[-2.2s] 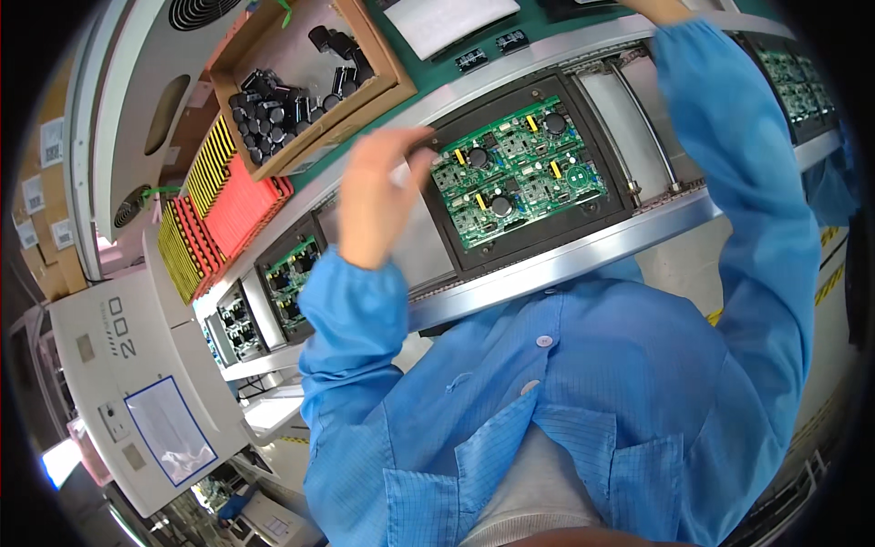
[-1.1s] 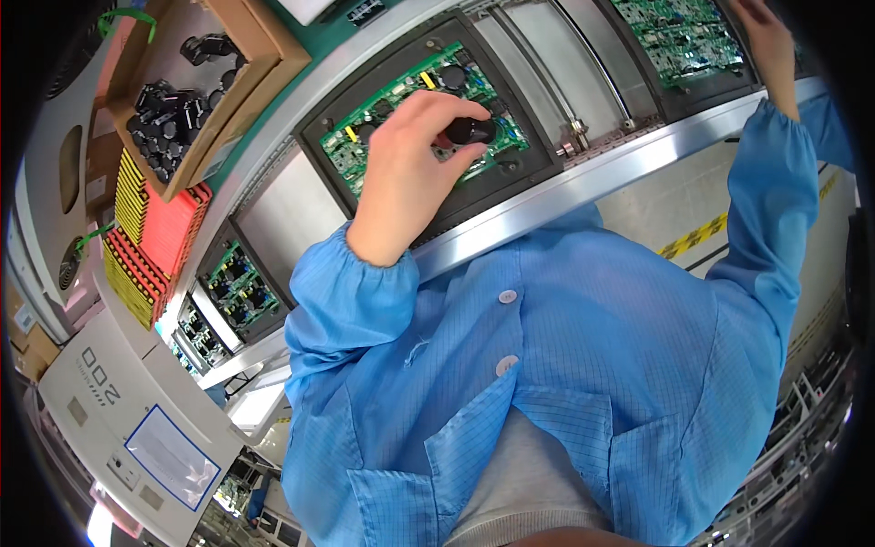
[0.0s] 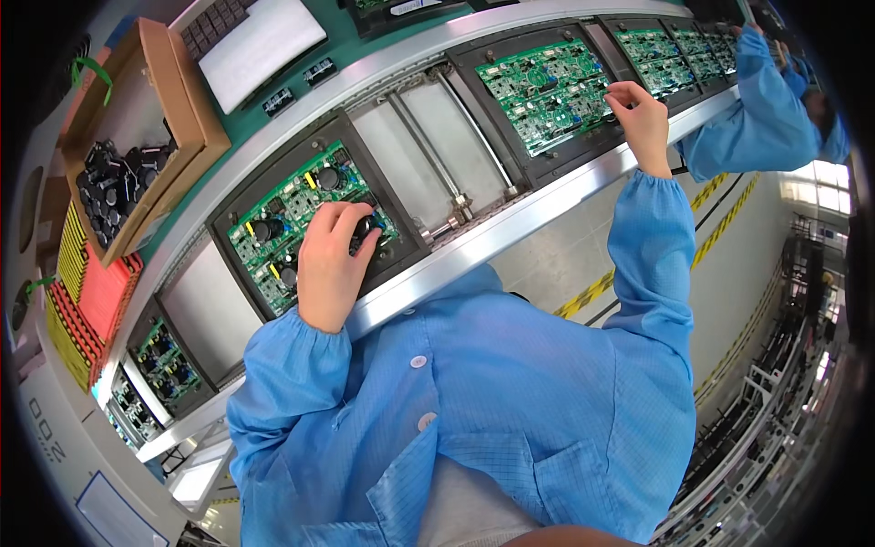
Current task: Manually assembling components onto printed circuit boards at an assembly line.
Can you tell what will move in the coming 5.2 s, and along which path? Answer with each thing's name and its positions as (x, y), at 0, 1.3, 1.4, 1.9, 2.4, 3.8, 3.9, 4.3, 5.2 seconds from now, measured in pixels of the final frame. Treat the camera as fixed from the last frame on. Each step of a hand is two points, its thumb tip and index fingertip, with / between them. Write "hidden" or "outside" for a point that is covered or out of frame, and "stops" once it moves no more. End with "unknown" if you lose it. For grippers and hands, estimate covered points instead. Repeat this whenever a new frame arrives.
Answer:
black cylindrical capacitor: (364, 226) (353, 231) (355, 232) (335, 238) (333, 240) (335, 244) (336, 244) (333, 243) (325, 252)
small green component: (608, 94) (606, 85) (609, 84) (581, 81) (579, 85) (590, 91) (591, 91) (589, 90) hidden
left hand: (373, 236)/(362, 215) (360, 245)/(356, 218) (361, 246)/(360, 218) (332, 260)/(330, 233) (331, 261)/(329, 233) (342, 258)/(338, 231) (343, 259)/(339, 232) (342, 258)/(338, 231) (281, 76)/(264, 42)
right hand: (609, 96)/(611, 88) (609, 89)/(613, 78) (608, 88)/(611, 79) (582, 91)/(581, 84) (579, 94)/(584, 86) (592, 97)/(597, 86) (590, 97)/(596, 87) (591, 95)/(597, 84) (445, 6)/outside

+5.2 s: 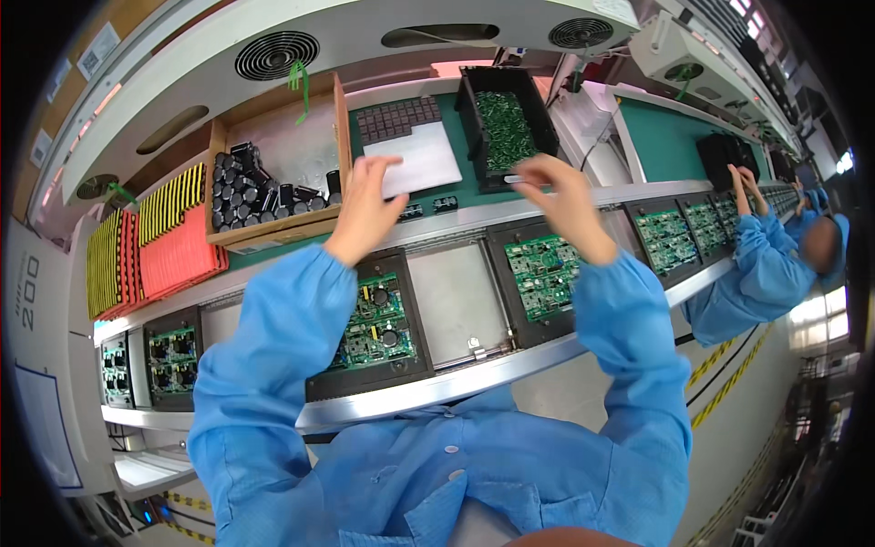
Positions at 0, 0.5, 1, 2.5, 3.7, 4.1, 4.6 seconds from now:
small flat black component: hidden hidden (416, 127) (606, 265) (599, 268) hidden hidden
left hand: (401, 195)/(400, 164) (389, 132)/(394, 122) (384, 136)/(389, 122) (544, 238)/(542, 233) (551, 283)/(557, 283) (596, 367)/(585, 348) outside
right hand: (521, 189)/(521, 171) (405, 128)/(404, 126) (425, 138)/(423, 125) (611, 268)/(608, 257) (606, 276)/(603, 264) (615, 263)/(611, 257) (413, 225)/(404, 219)

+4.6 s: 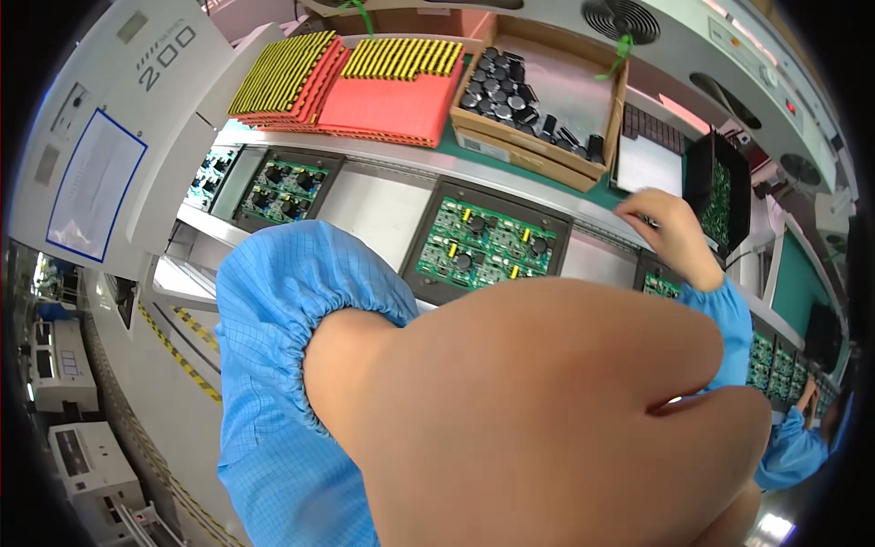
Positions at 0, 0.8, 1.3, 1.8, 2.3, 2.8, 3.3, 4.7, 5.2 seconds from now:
yellow box capacitors: hidden hidden (410, 73) (708, 273) (701, 305) (688, 302) (687, 302) (680, 331) (683, 328)
yellow box capacitors: hidden hidden hidden hidden hidden (369, 75) (628, 205) (648, 283) (641, 320)
left hand: (613, 462)/(592, 449) (388, 84)/(385, 67) (383, 89)/(385, 75) (377, 85)/(381, 72) (372, 79)/(379, 66) (371, 74)/(376, 61) (622, 215)/(633, 196) (639, 283)/(648, 277) (630, 323)/(640, 321)
right hand: (622, 216)/(619, 207) (407, 81)/(407, 78) (419, 81)/(420, 66) (698, 278)/(710, 265) (696, 314)/(702, 296) (683, 308)/(688, 292) (682, 306)/(686, 291) (676, 338)/(682, 326) (710, 313)/(711, 311)

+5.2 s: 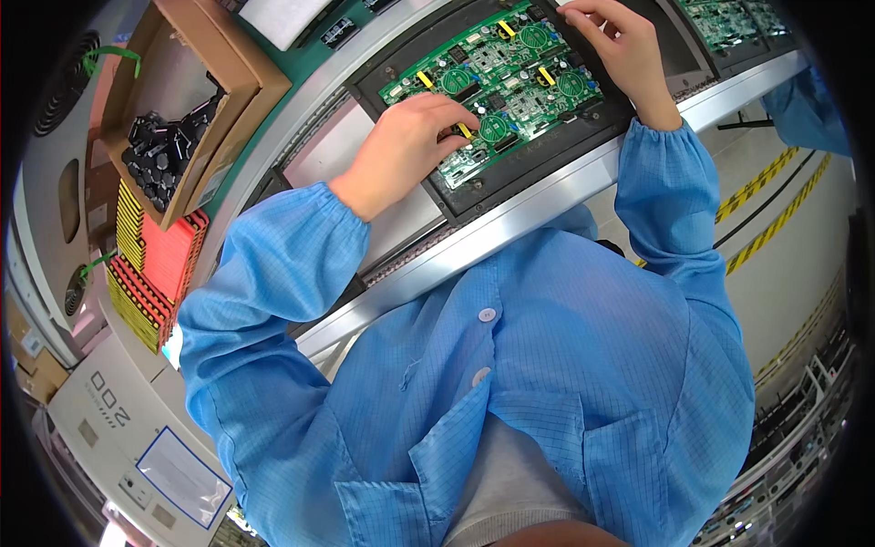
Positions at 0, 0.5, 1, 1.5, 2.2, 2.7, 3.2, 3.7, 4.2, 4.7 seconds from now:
yellow box capacitors: (465, 130) (464, 136) (464, 135) (462, 134) (442, 144) stops
black cylindrical capacitor: hidden hidden hidden hidden hidden hidden (159, 141) (392, 83) (428, 80) (444, 97)
black cylindrical capacitor: hidden hidden hidden hidden hidden hidden hidden outside (502, 32) (501, 29)
left hand: (461, 144)/(470, 127) (458, 141)/(466, 128) (458, 145)/(464, 130) (454, 143)/(463, 128) (271, 135)/(280, 106) (187, 151)/(181, 128) (167, 142)/(160, 136) (404, 105)/(409, 72) (434, 99)/(440, 69) (431, 106)/(446, 76)
right hand: (572, 11)/(573, 7) (581, 11)/(580, 10) (586, 11)/(585, 11) (585, 10)/(585, 10) (572, 3)/outside (228, 93)/(222, 80) (235, 75)/(208, 77) outside (522, 36)/(514, 11) (505, 39)/(508, 15)

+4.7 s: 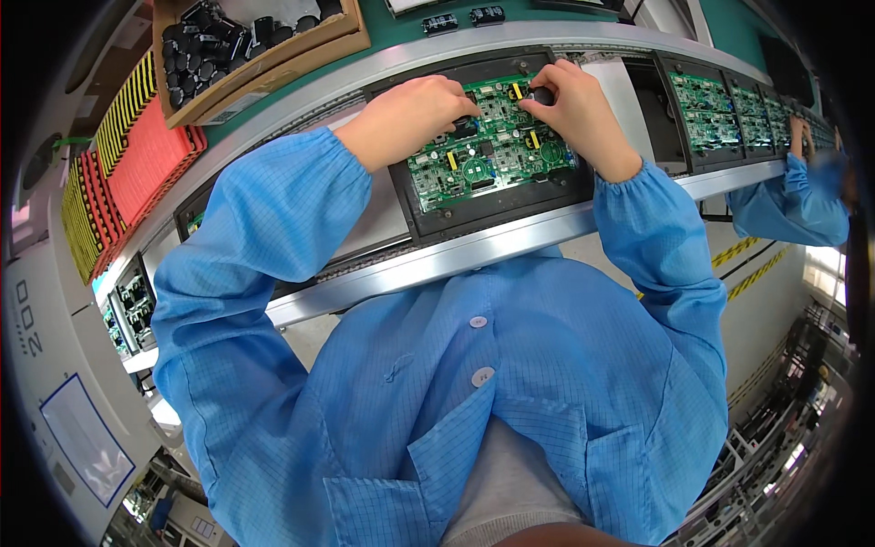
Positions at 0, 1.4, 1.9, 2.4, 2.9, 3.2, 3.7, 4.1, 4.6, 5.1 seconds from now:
black cylindrical capacitor: (463, 126) (462, 114) hidden hidden hidden hidden hidden (438, 127) stops
black cylindrical capacitor: hidden hidden hidden hidden hidden outside (455, 140) (460, 179) (456, 176) (450, 181)
left hand: (450, 129)/(471, 111) (454, 126)/(470, 104) (453, 131)/(462, 120) outside outside outside (454, 159)/(455, 123) (456, 195)/(471, 164) (436, 194)/(454, 164) (430, 201)/(448, 173)
right hand: (527, 100)/(539, 83) (533, 111)/(539, 89) (534, 113)/(534, 87) (548, 94)/(549, 76) (544, 39)/(546, 14) outside outside (701, 49)/(701, 44) (714, 129)/(715, 125) (705, 129)/(708, 124)

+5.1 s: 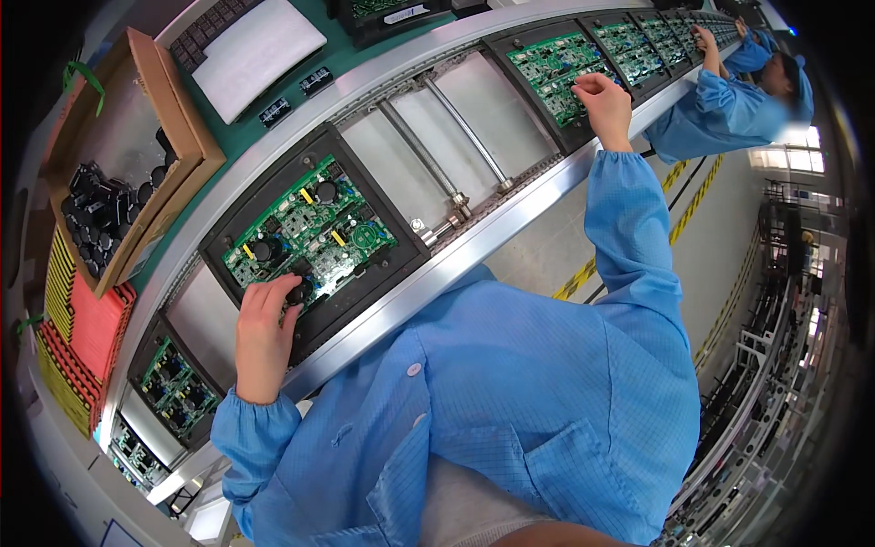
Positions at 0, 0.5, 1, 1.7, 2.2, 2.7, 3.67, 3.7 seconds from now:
black carrier with green circuit boards: (558, 77) (558, 77) (558, 77) (572, 69) (573, 66) (514, 93) stops
left hand: (295, 311)/(295, 284) (298, 311)/(297, 283) (299, 310)/(297, 283) (302, 309)/(299, 283) (301, 307)/(295, 282) (186, 217)/(186, 188) (353, 252)/(341, 224) (360, 255)/(348, 228)
right hand: (574, 86)/(577, 79) (575, 85)/(579, 81) (576, 85)/(581, 82) (539, 116)/(547, 100) (539, 111)/(545, 97) outside outside outside

